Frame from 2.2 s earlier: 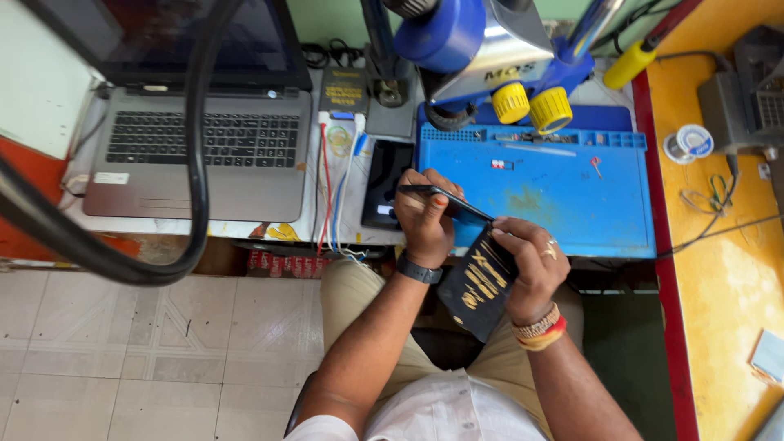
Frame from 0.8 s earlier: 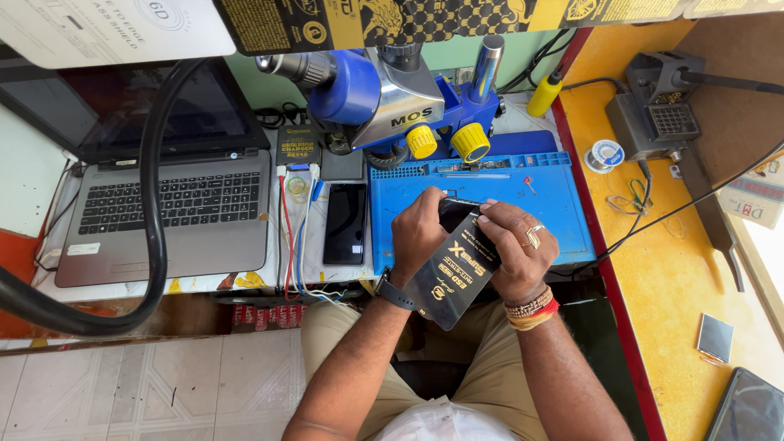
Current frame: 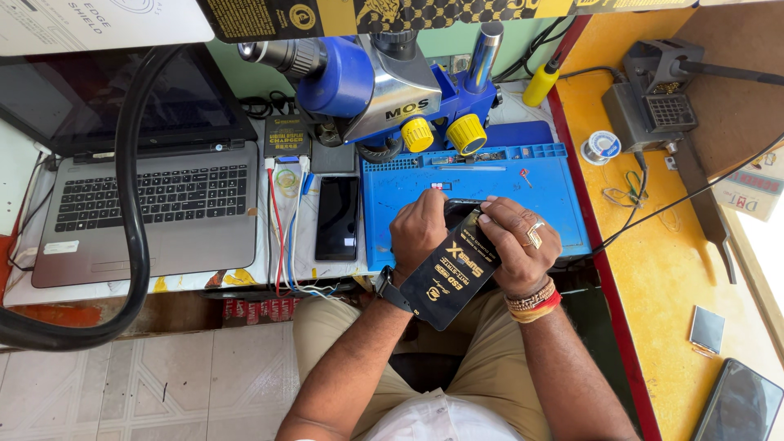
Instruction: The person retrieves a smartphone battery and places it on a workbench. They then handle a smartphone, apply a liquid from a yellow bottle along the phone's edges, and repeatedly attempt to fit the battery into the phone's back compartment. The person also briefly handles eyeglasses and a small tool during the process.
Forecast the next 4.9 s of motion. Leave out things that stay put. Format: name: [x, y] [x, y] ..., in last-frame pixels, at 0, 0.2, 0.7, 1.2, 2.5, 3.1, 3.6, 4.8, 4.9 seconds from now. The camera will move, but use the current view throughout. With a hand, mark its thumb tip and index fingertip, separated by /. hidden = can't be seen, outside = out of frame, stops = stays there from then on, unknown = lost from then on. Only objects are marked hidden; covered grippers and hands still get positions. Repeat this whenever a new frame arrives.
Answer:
black smartphone: [453, 209] [454, 210] [457, 208] [458, 206] [407, 218] [428, 204] [425, 203] [409, 216] [409, 216]
thin black card with gold lettering: [451, 271] [451, 272] [448, 276] [445, 278] [542, 193] stops
yellow squeeze bottle with black nozzle: [540, 83] [540, 83] [540, 83] [540, 83] [551, 85] [563, 69] hidden [440, 233] [441, 233]
left hand: [468, 209]/[445, 205] [470, 210]/[446, 206] [474, 209]/[449, 207] [475, 203]/[450, 210] [382, 188]/[375, 182] [404, 178]/[397, 174] [397, 175]/[386, 172] [383, 196]/[386, 188] [384, 197]/[386, 189]
right hand: [480, 223]/[485, 220] [480, 222]/[485, 221] [474, 223]/[480, 220] [471, 224]/[476, 217] [536, 78]/[578, 73] [534, 66]/[571, 57] unknown

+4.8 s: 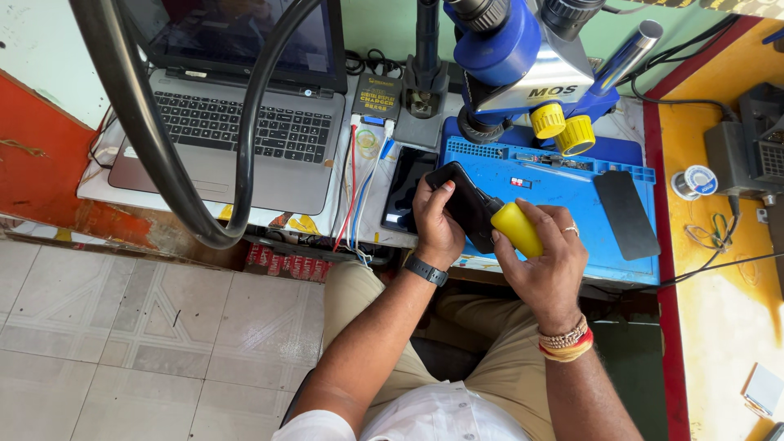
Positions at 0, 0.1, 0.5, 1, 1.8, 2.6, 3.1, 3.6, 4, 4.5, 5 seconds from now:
black smartphone: [467, 206] [467, 207] [467, 207] [468, 206] [470, 204] [468, 204] [466, 204] [461, 205] [457, 205] [453, 205] [451, 205]
yellow squeeze bottle with black nozzle: [516, 228] [517, 228] [517, 227] [517, 217] [522, 204] [524, 208] [526, 217] [531, 228] [534, 238] [540, 251] [544, 259]
left hand: [447, 180]/[450, 173] [448, 181]/[451, 174] [449, 183]/[452, 175] [450, 179]/[452, 173] [451, 176]/[452, 171] [449, 175]/[450, 171] [445, 176]/[446, 171] [440, 176]/[442, 170] [436, 176]/[436, 170] [432, 177]/[431, 170] [430, 176]/[429, 168]
right hand: [499, 233]/[519, 202] [499, 232]/[519, 202] [499, 231]/[519, 200] [501, 223]/[519, 189] [505, 214]/[522, 178] [506, 219]/[520, 183] [511, 228]/[524, 193] [514, 238]/[527, 204] [517, 248]/[530, 215] [524, 262]/[535, 229] [528, 268]/[538, 237]

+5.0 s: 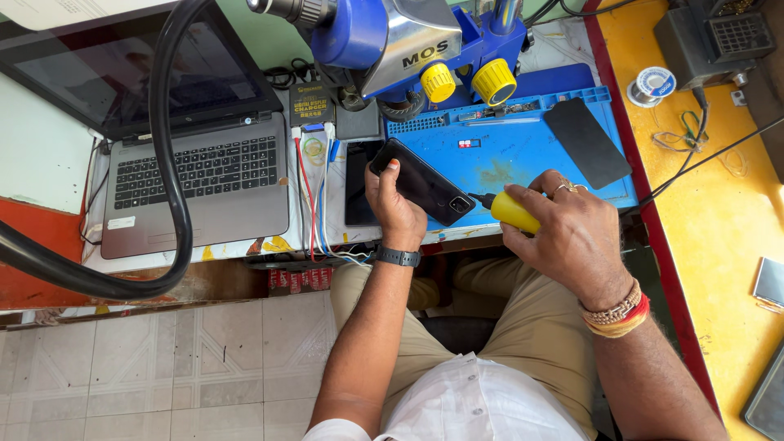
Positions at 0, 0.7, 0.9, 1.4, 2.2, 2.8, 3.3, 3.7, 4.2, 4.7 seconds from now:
yellow squeeze bottle with black nozzle: [516, 212] [524, 222] [526, 225] [530, 228] [526, 225] [530, 228] [523, 232] [507, 228] [520, 229] [513, 218]
left hand: [393, 161]/[391, 154] [391, 161]/[391, 153] [390, 161]/[390, 153] [388, 161]/[387, 152] [388, 162]/[388, 152] [389, 162]/[389, 151] [379, 159]/[378, 152] [370, 159]/[373, 156] [383, 166]/[373, 159] [388, 202]/[369, 183]
right hand: [506, 225]/[507, 191] [515, 233]/[518, 199] [513, 234]/[518, 201] [515, 238]/[522, 204] [512, 234]/[519, 202] [518, 238]/[523, 204] [506, 239]/[519, 206] [493, 232]/[509, 201] [502, 230]/[521, 207] [498, 221]/[515, 195]

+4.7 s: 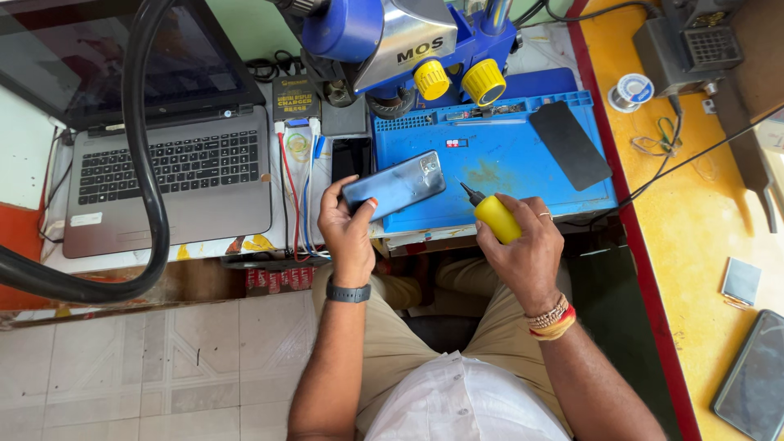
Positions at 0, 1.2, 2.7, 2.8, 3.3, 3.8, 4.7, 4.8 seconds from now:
black smartphone: [393, 186] [385, 198] [388, 210] [391, 216] [400, 229] [411, 224] stops
yellow squeeze bottle with black nozzle: [497, 218] [476, 215] [477, 221] [476, 221] [469, 226] [462, 211] stops
left hand: [373, 201]/[353, 181] [364, 213]/[350, 191] [375, 219]/[359, 202] [379, 230]/[365, 209] [396, 248]/[392, 238] [409, 242]/[405, 232] stops
right hand: [483, 221]/[500, 196] [464, 221]/[476, 192] [465, 229]/[478, 201] [464, 230]/[477, 201] [457, 232]/[470, 204] [450, 218]/[463, 188] stops

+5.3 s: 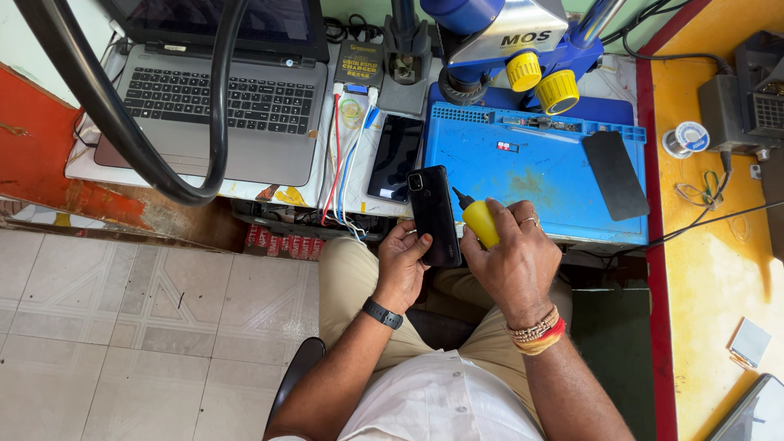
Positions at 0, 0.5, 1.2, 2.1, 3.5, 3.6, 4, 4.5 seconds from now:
yellow squeeze bottle with black nozzle: [481, 223] [484, 234] [478, 235] [480, 243] [485, 262] [487, 265] [490, 277] [498, 295]
right hand: [468, 229]/[490, 201] [470, 239]/[495, 209] [465, 241]/[486, 211] [465, 247]/[489, 217] [474, 267]/[495, 238] [475, 269]/[496, 241] [480, 280]/[501, 253] [487, 300]/[508, 272]

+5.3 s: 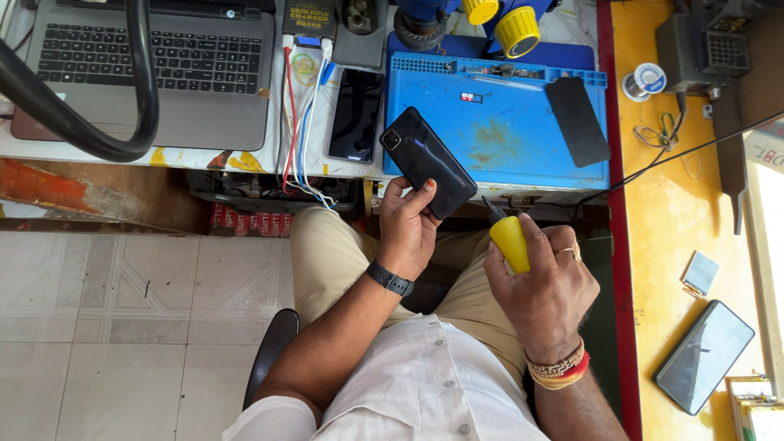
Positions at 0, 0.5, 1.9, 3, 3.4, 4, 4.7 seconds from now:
yellow squeeze bottle with black nozzle: [510, 244] [517, 246] [519, 247] [517, 249] [513, 254] [502, 261] [495, 271]
right hand: [494, 243]/[523, 215] [502, 245]/[531, 217] [502, 247]/[532, 220] [502, 247]/[531, 219] [497, 250]/[525, 223] [489, 260]/[510, 231] [483, 270]/[503, 240]

